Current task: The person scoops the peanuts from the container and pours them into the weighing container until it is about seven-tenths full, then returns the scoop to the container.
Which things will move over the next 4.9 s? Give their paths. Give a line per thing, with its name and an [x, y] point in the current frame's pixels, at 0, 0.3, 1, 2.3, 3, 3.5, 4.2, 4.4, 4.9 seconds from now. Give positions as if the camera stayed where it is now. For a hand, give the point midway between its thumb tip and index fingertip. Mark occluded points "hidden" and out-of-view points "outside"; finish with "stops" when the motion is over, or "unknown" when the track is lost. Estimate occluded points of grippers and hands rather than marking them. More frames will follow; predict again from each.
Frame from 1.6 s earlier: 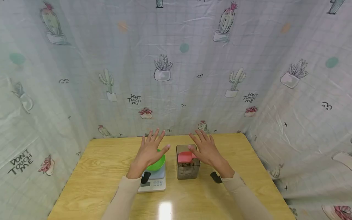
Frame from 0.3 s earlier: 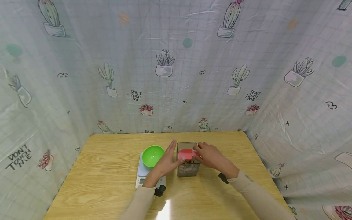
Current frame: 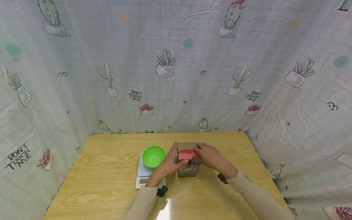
scoopful of peanuts: hidden hidden hidden hidden [182, 158] [184, 156] [185, 153] [186, 152] [188, 150]
right hand: [194, 155] [195, 154] [196, 147] [191, 153] [189, 155] [191, 155] [195, 154] [196, 153] [199, 151]

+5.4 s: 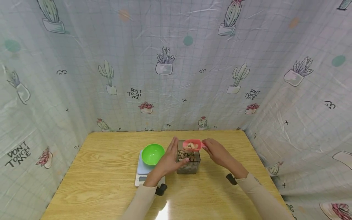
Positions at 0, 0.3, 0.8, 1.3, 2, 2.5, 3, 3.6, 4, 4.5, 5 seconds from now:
pink plastic scoop: [193, 145] [191, 144] [182, 141] [171, 143] [165, 148] [166, 148] [168, 144] [180, 139] [190, 141] [192, 144] [193, 149]
scoopful of peanuts: [190, 146] [189, 145] [180, 142] [170, 144] [163, 150] [152, 158] stops
left hand: [181, 149] [176, 146] [159, 146] [150, 152] [148, 155] [148, 155] [148, 152] [157, 148] [168, 148] [180, 148] [183, 149]
right hand: [201, 147] [199, 145] [189, 142] [178, 143] [171, 148] [170, 145] [175, 145] [188, 142] [199, 143] [200, 145] [198, 146]

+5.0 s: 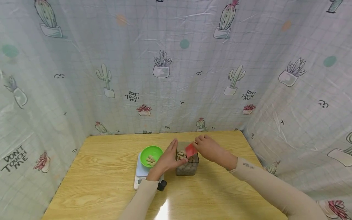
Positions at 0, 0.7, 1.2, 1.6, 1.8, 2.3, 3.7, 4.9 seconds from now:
pink plastic scoop: [191, 150] [191, 154] [190, 155] [189, 155] [189, 155] [185, 156] [187, 152] [194, 149]
scoopful of peanuts: hidden hidden hidden hidden hidden [181, 158] [182, 154] [189, 149]
right hand: [196, 147] [194, 151] [193, 152] [193, 152] [192, 152] [190, 155] [193, 153] [201, 150]

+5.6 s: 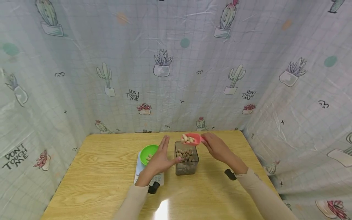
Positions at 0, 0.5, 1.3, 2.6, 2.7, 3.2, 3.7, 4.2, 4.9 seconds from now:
pink plastic scoop: [193, 139] [185, 136] [172, 142] [162, 150] [161, 150] [161, 150] [162, 147] [165, 145] [185, 141]
scoopful of peanuts: [188, 139] [180, 137] [169, 143] [158, 152] [158, 152] [151, 158] stops
left hand: [174, 146] [157, 147] [147, 152] [147, 156] [147, 156] [148, 156] [147, 156] [145, 153] [158, 150]
right hand: [199, 141] [191, 138] [179, 143] [167, 149] [167, 149] [167, 146] [167, 144] [172, 145] [193, 142]

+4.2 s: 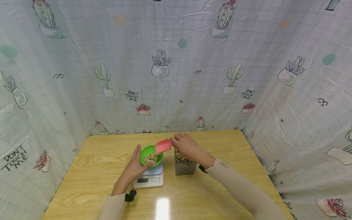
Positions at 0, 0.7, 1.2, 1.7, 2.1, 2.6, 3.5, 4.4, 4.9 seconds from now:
pink plastic scoop: [164, 145] [183, 140] [190, 143] [190, 148] [188, 150] [184, 153] [182, 155] [185, 153] [185, 151]
scoopful of peanuts: hidden hidden hidden hidden hidden hidden [179, 158] [181, 153] [181, 150]
left hand: [144, 154] [157, 150] [173, 148] [179, 151] stops
right hand: [171, 145] [192, 141] [199, 144] [196, 146] [192, 148] [189, 153] [185, 156] [191, 153] [191, 151]

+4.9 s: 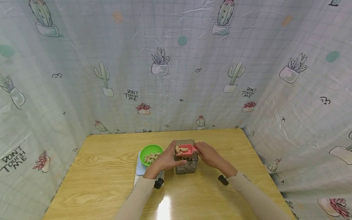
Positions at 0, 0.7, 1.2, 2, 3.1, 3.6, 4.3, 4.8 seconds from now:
pink plastic scoop: [185, 150] [188, 146] [189, 143] [177, 139] [163, 146] [161, 148] [161, 148] [161, 144]
scoopful of peanuts: [181, 150] [184, 146] [186, 144] [174, 140] [160, 148] [158, 151] [152, 157] [152, 157]
left hand: [180, 151] [180, 150] [174, 146] [152, 148] [147, 156] unknown
right hand: [192, 151] [195, 148] [196, 145] [184, 140] [169, 147] [167, 148] [165, 145] [168, 144]

